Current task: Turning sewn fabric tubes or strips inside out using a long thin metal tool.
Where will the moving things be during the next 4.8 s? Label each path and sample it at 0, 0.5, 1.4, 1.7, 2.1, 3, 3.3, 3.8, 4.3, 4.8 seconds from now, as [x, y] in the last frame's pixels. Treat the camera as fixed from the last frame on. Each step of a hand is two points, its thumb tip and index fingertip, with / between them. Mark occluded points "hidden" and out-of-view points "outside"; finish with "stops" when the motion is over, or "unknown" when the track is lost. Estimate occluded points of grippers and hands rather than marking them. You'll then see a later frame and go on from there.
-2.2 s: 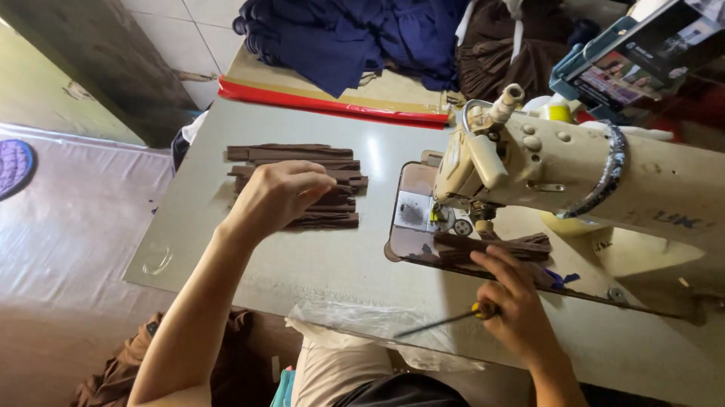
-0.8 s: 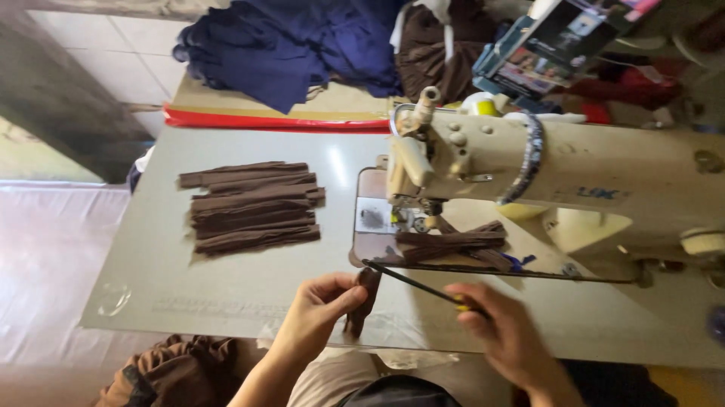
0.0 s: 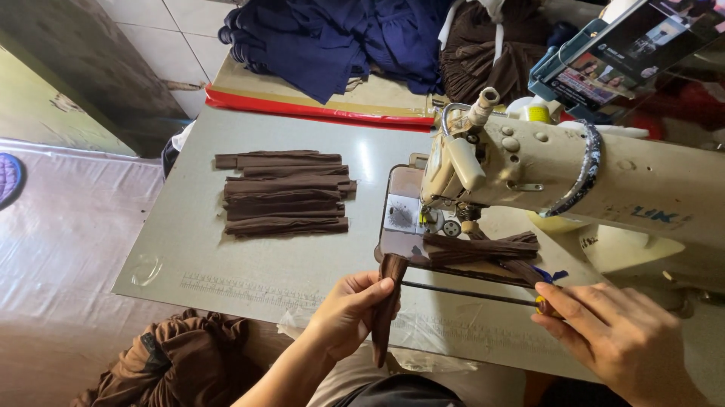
screwdriver with yellow and black handle: [515, 301] [516, 308] [509, 312] [483, 322] [498, 313] [429, 312] [422, 317] [427, 314] stops
brown fabric tube: [385, 308] [392, 303] [382, 313] [419, 315] [404, 297] [380, 236] [386, 235] [407, 256] [394, 263] [416, 284]
left hand: [388, 285]/[388, 289] [418, 312]/[425, 307] [412, 305]/[427, 295] [428, 323]/[434, 316] [414, 299]/[420, 296] [372, 245]/[400, 259] [380, 252]/[411, 273] [390, 263]/[421, 285] [383, 252]/[411, 271] [415, 278]/[437, 303]
right hand: [545, 311]/[546, 284] [545, 315]/[546, 290] [529, 321]/[529, 300] [505, 332]/[503, 309] [514, 328]/[518, 306] [438, 347]/[438, 322] [444, 333]/[414, 336] [433, 337]/[421, 320] [435, 343]/[428, 320] [443, 338]/[425, 335]

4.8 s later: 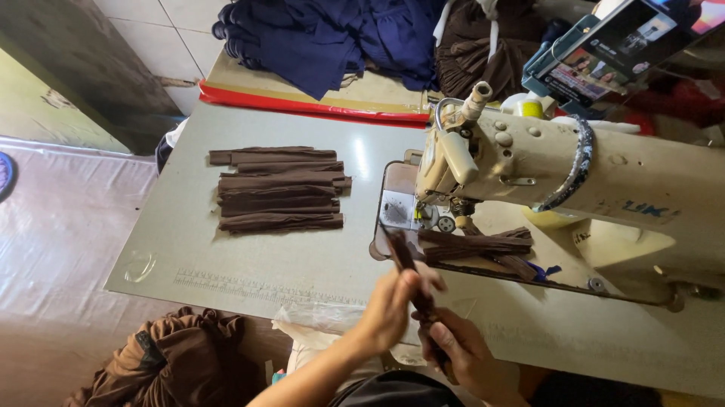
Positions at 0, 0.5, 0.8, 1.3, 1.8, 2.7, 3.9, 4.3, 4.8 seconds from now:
screwdriver with yellow and black handle: [420, 303] [525, 329] [616, 341] [563, 269] [535, 304] [430, 373] [326, 226] [475, 288] [484, 295]
brown fabric tube: [410, 274] [458, 345] [529, 329] [465, 250] stops
brown fabric tube: hidden hidden hidden hidden [270, 190] [331, 293] [235, 279] [369, 285] [390, 286]
brown fabric tube: hidden hidden hidden hidden hidden [345, 372] [267, 237] [260, 263] [260, 263]
left hand: [409, 267]/[430, 292] [430, 342]/[415, 368] [419, 382]/[416, 358] [391, 245]/[386, 247] [271, 185]/[277, 184] [352, 280]/[358, 272] [219, 264]/[220, 250] [371, 266]/[375, 265] [392, 270]/[394, 271]
right hand: [436, 328]/[419, 326] [459, 368]/[491, 357] [534, 370]/[569, 366] [517, 299]/[546, 300] [497, 309]/[516, 312] [409, 376]/[415, 365] [330, 265]/[347, 253] [501, 301]/[494, 284] [512, 304]/[509, 289]

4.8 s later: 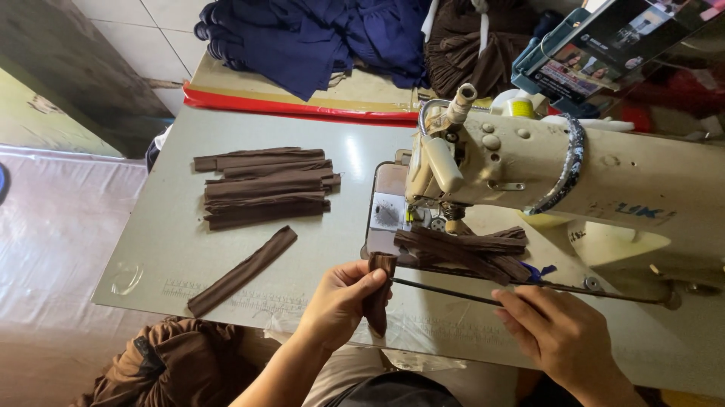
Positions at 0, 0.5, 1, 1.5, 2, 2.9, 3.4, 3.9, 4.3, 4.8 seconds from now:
screwdriver with yellow and black handle: [476, 298] [477, 297] [514, 312] [548, 319] [545, 315] [494, 327] [500, 339] [483, 318] [435, 320] [431, 317]
brown fabric tube: [378, 293] [378, 292] [390, 308] [415, 315] [440, 318] [426, 315] [436, 328] [425, 263] [395, 228] [400, 232]
left hand: [380, 276]/[383, 277] [382, 275]/[386, 278] [402, 296]/[410, 296] [429, 305]/[439, 301] [438, 306]/[452, 286] [441, 330]/[443, 329] [429, 329]/[436, 326] [431, 314]/[420, 323] [389, 236]/[407, 226] [391, 253]/[421, 270]
right hand: [505, 307]/[501, 292] [507, 307]/[504, 291] [546, 314]/[541, 296] [588, 322]/[577, 304] [577, 315]/[574, 308] [521, 331]/[518, 325] [520, 348]/[516, 342] [490, 337]/[491, 341] [455, 369]/[449, 325] [459, 353]/[436, 334]

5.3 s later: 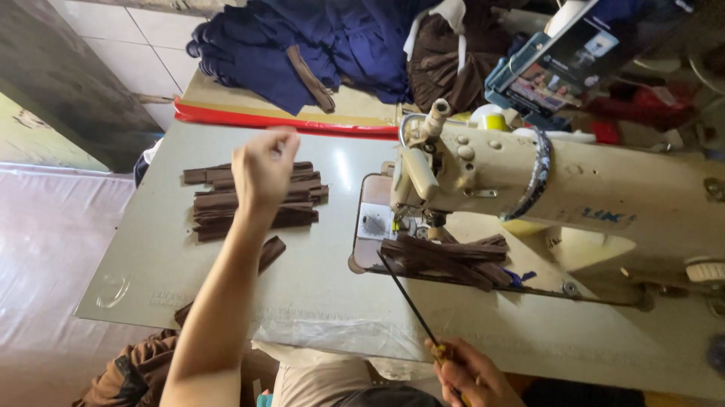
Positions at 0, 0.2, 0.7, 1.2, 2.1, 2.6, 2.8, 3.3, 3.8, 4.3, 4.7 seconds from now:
screwdriver with yellow and black handle: [425, 328] [433, 337] [425, 320] [409, 305] [411, 304] [403, 309] [406, 316] [388, 324] [397, 319] [360, 280] [351, 258]
brown fabric tube: [310, 79] [325, 81] [328, 131] [319, 218] [352, 231] [340, 221] [340, 240] [342, 246] [341, 245] [322, 222] [347, 210]
left hand: [300, 140]/[298, 149] [320, 71]/[318, 84] [320, 147]/[326, 137] [325, 213]/[328, 208] [340, 228]/[365, 236] [351, 243]/[373, 242] [330, 228]/[349, 224] [322, 244]/[354, 256] [346, 251]/[352, 247] [335, 236]/[340, 221] [378, 225]/[364, 224]
right hand: [449, 366]/[428, 345] [442, 378]/[432, 355] [445, 358]/[425, 342] [427, 342]/[425, 312] [426, 338]/[429, 308] [420, 343]/[409, 319] [424, 352]/[424, 322] [408, 349]/[392, 333] [416, 346]/[395, 336] [363, 305]/[358, 290] [365, 268]/[369, 237]

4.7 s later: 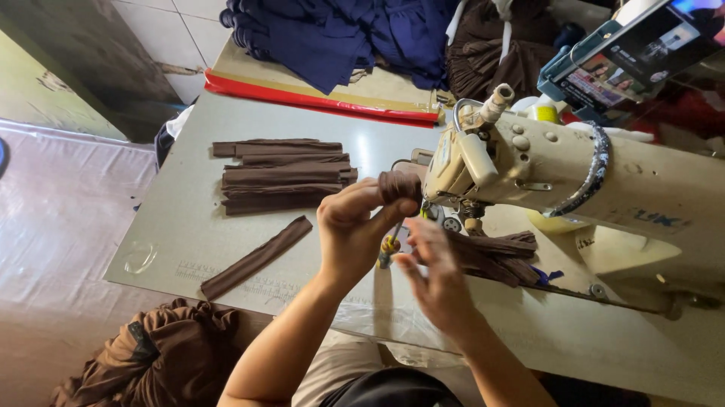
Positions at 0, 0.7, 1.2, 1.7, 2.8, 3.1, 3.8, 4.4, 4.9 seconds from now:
screwdriver with yellow and black handle: [392, 239] hidden hidden hidden [377, 255] [415, 246] [394, 240] [387, 238] [352, 257]
brown fabric tube: [398, 187] [413, 207] [415, 203] [416, 204] [344, 196] [398, 202] [377, 189] [387, 227] [316, 216]
left hand: [422, 206]/[408, 205] [428, 224]/[420, 222] [419, 218]/[417, 219] [405, 209]/[415, 215] [360, 202]/[378, 199] [445, 207]/[440, 219] [396, 203]/[402, 217] [368, 262]/[390, 228] [255, 173]/[299, 182]
right hand: [398, 251]/[403, 220] [435, 221]/[434, 211] [419, 223]/[425, 227] [413, 231]/[416, 231] [402, 258]/[392, 240] unknown

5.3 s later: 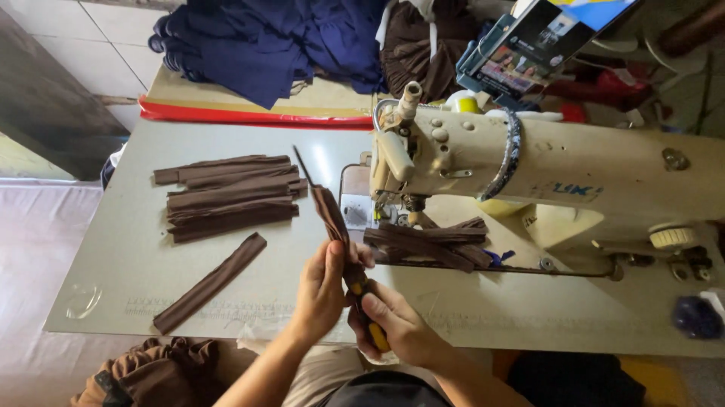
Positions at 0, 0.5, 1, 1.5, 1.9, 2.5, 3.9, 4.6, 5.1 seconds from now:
screwdriver with yellow and black handle: [348, 262] [373, 342] [439, 338] [463, 314] [456, 277] [401, 289] [459, 279] [479, 291] [482, 296]
brown fabric tube: [336, 232] [204, 275] [408, 345] [398, 337] [418, 254] [410, 232] stops
brown fabric tube: [211, 284] [211, 284] [211, 284] [211, 284] [211, 284] [237, 270] [341, 274] [369, 297] [356, 309]
left hand: [323, 242]/[344, 257] [177, 249]/[209, 259] [390, 355]/[372, 373] [365, 344]/[344, 364] [299, 287]/[288, 317] [272, 246]/[268, 248] [359, 267]/[361, 269] [389, 292]/[386, 294] [383, 297]/[379, 296]
right hand: [368, 296]/[350, 301] [374, 389]/[383, 361] [415, 365]/[442, 353] [433, 352]/[435, 341] [442, 273]/[448, 267] [424, 310]/[426, 281] [491, 284]/[488, 263] [503, 296]/[496, 276] [507, 301]/[501, 279]

